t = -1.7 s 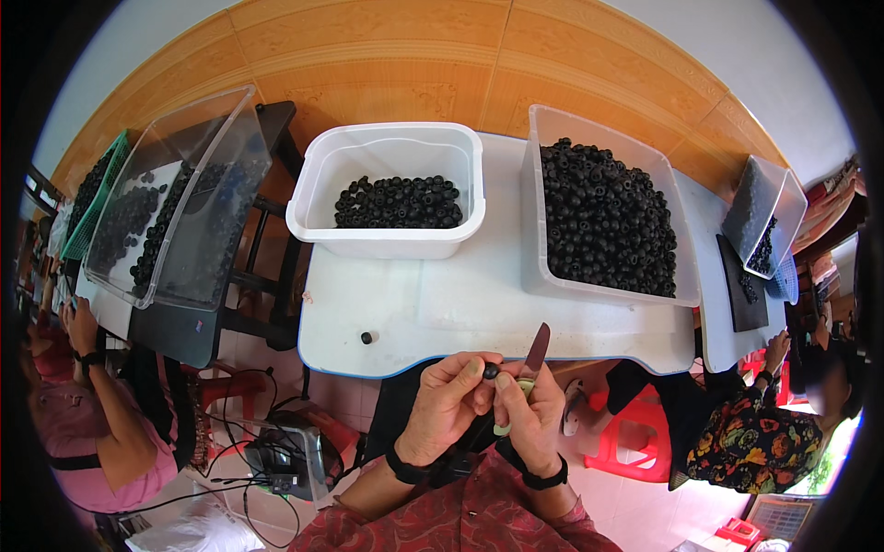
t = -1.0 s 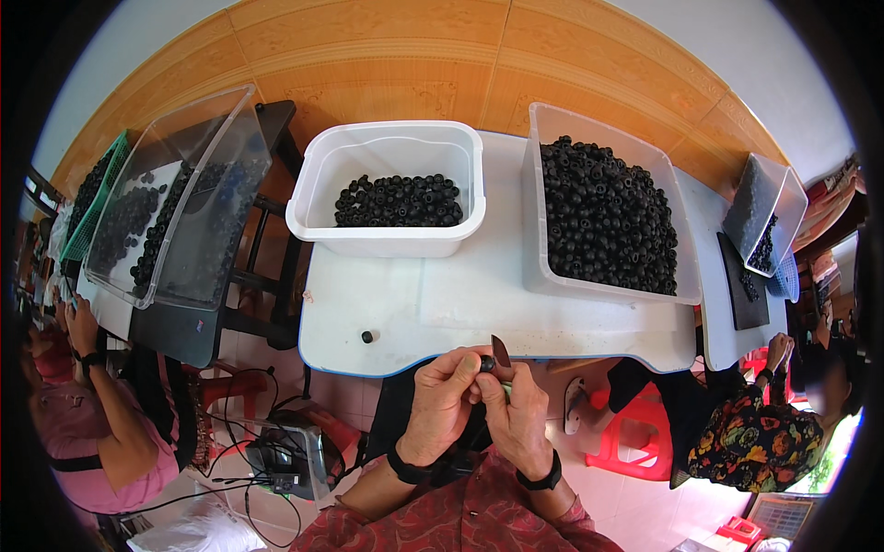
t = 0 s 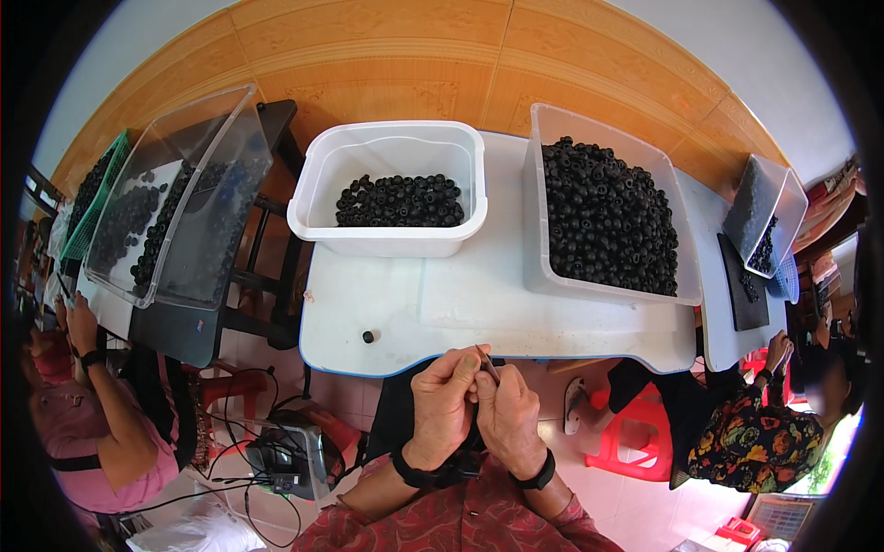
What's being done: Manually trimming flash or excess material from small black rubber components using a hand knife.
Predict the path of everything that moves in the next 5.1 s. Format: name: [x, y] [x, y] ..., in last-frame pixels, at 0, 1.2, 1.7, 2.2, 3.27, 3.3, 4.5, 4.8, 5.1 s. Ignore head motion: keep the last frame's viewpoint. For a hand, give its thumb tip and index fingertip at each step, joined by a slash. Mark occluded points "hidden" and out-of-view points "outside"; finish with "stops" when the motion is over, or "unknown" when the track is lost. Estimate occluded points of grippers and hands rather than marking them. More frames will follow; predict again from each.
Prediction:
small knife with pale green handle: [495, 374] [528, 368] [542, 363] [570, 347] [590, 370] [591, 370] [565, 381] [570, 380] [561, 378]
small black rubber ring: [483, 364] [494, 369] [470, 294] [537, 337] [555, 362] [556, 362] [537, 351] stops
left hand: [470, 358]/[484, 349] [480, 360]/[498, 353] [463, 287]/[476, 279] [527, 330]/[538, 321] [548, 356]/[562, 345] [548, 356]/[561, 345] [529, 344]/[536, 338] stops
right hand: [479, 375]/[492, 382] [506, 373]/[504, 368] [523, 362]/[518, 358] [550, 344]/[547, 339] [559, 370]/[566, 364] [559, 370]/[566, 363] [533, 370]/[547, 359] [536, 369]/[545, 364] [533, 368]/[541, 357]

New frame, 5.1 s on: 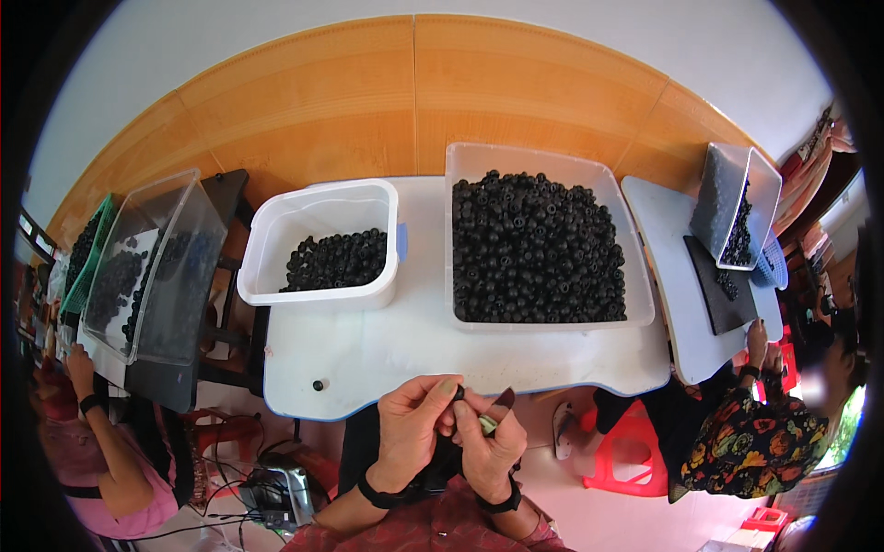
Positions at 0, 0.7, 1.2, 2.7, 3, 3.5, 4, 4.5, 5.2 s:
small knife with pale green handle: [492, 417] [491, 408] [494, 408] [496, 407] [489, 408] [469, 409] [462, 411] [456, 409] [462, 404]
small black rubber ring: hidden hidden hidden [458, 402] [450, 404] [442, 401] stops
left hand: [447, 383]/[458, 377] [347, 268]/[337, 257] [463, 263]/[461, 251] [444, 402]/[459, 390] [435, 399]/[453, 391] [427, 397]/[443, 385] [424, 402]/[439, 389] [422, 399]/[435, 387] [421, 388]/[444, 387]
right hand: [462, 408]/[469, 397] [462, 405]/[467, 396] [466, 404]/[470, 397] [467, 409]/[467, 404] [465, 407]/[464, 406] [446, 415]/[459, 411] [441, 416]/[452, 414] [433, 413]/[446, 411] [440, 410]/[447, 412]

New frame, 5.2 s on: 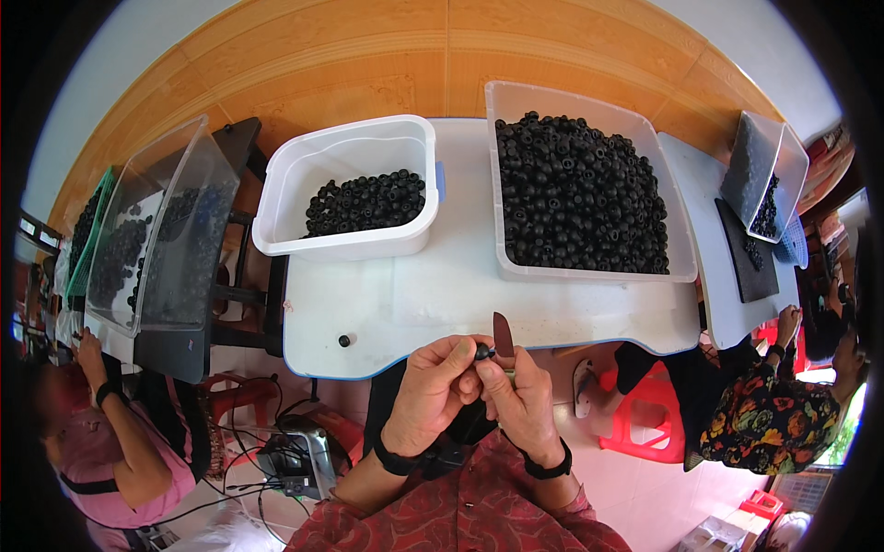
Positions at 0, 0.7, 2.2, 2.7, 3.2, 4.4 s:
small knife with pale green handle: [507, 359] [499, 361] [510, 360] [514, 364] [508, 368] [485, 366]
small black rubber ring: [482, 352] [483, 355] [472, 354] [475, 364] [472, 362] [466, 360]
left hand: [464, 341]/[488, 341] [469, 350]/[484, 341] [458, 350]/[476, 339] [460, 358]/[479, 348] [454, 355]/[474, 346] [455, 358]/[467, 347]
right hand: [484, 366]/[489, 368] [481, 366]/[486, 375] [484, 364]/[488, 364] [486, 369]/[486, 365] [479, 373]/[489, 371] [462, 372]/[477, 372]

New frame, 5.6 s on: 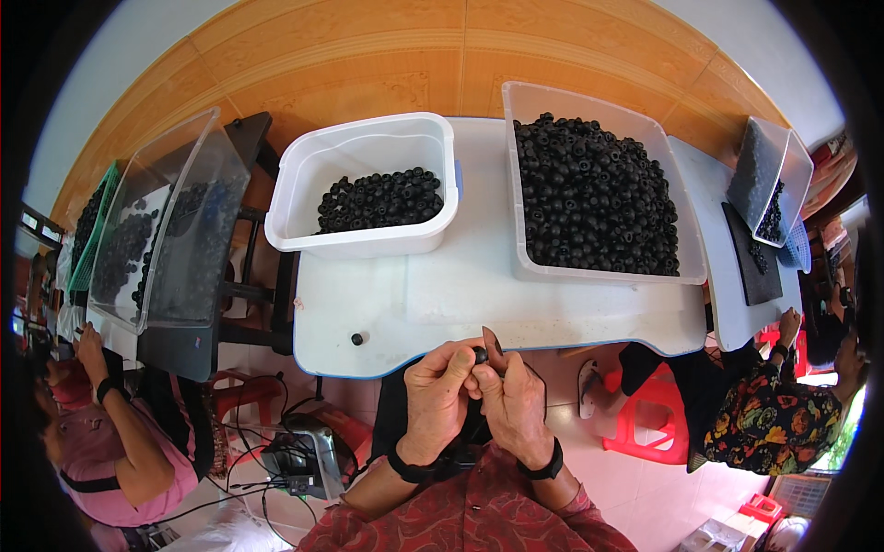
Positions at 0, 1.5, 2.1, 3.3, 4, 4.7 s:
small knife with pale green handle: [499, 362] [529, 370] [504, 374] [483, 371] [491, 368] [513, 370]
right hand: [476, 368]/[490, 373] [499, 374]/[500, 370] [479, 381]/[493, 378] [468, 375]/[480, 381] [471, 373]/[485, 377] [488, 368]/[492, 366]

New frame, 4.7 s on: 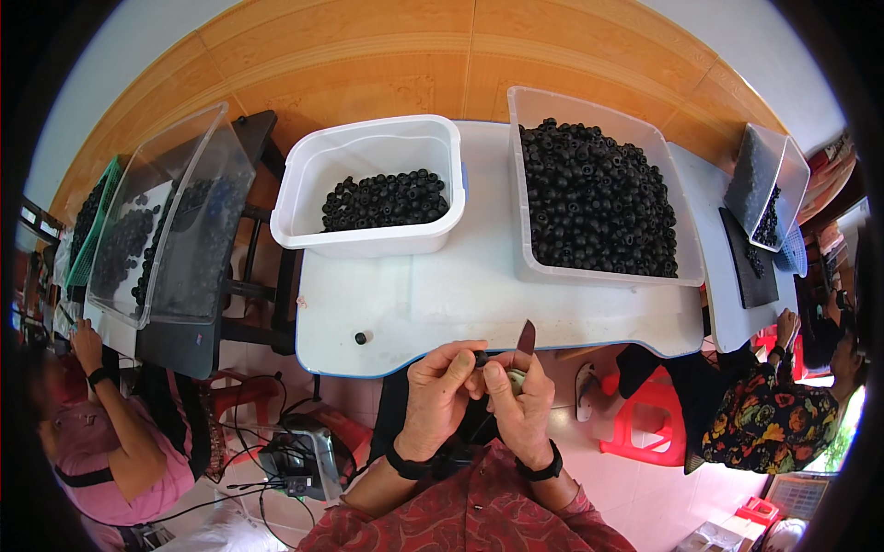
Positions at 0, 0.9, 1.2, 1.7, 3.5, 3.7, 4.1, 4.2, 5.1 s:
small knife with pale green handle: [518, 368] [519, 372] [506, 370] [499, 368] [506, 368] [514, 375] [524, 378] [523, 379] [537, 411]
small black rubber ring: [481, 359] [484, 365] [484, 362] [484, 364] [481, 360] [481, 364] [483, 376] [483, 377] [506, 405]
left hand: [465, 354]/[481, 342] [469, 357]/[488, 351] [472, 358]/[485, 347] [473, 358]/[485, 349] [467, 359]/[479, 347] [471, 364]/[483, 351] [471, 378]/[484, 362] [472, 379]/[484, 362] [492, 400]/[508, 388]
right hand: [493, 365]/[497, 365] [491, 379]/[498, 371] [480, 379]/[501, 368] [483, 378]/[499, 368] [481, 373]/[493, 372] [489, 374]/[495, 369] [497, 384]/[495, 375] [497, 385]/[495, 375] [515, 423]/[525, 406]

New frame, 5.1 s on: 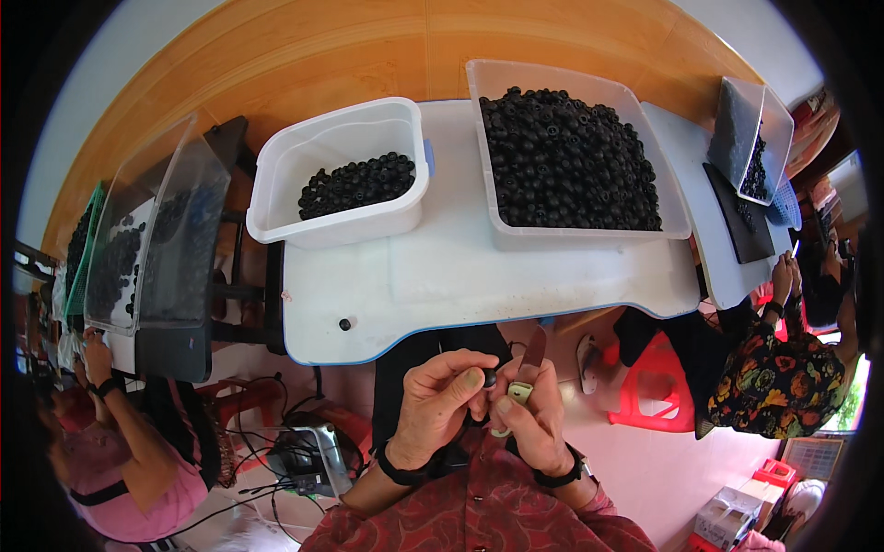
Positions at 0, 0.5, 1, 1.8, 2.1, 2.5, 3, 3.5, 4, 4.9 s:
small knife with pale green handle: [524, 381] [528, 362] [512, 362] [505, 358] [497, 358] [522, 356] [524, 356] [518, 357] [509, 369] [487, 363]
small black rubber ring: [489, 377] [506, 365] [497, 361] [496, 358] [491, 358] [490, 353] [483, 360] [477, 364] [468, 364] [467, 365]
left hand: [472, 373]/[489, 359] [491, 362]/[504, 351] [485, 358]/[495, 345] [485, 358]/[491, 344] [479, 355]/[484, 343] [477, 355]/[487, 338] [465, 353]/[486, 345] [463, 366]/[476, 348] [451, 366]/[466, 347] [455, 365]/[464, 347]
right hand: [502, 395]/[510, 377] [518, 380]/[518, 358] [496, 375]/[509, 360] [490, 371]/[502, 363] [485, 369]/[496, 365] [501, 362]/[505, 352] [498, 365]/[497, 365] [490, 368]/[488, 363] [472, 383]/[481, 363] [466, 376]/[480, 360]

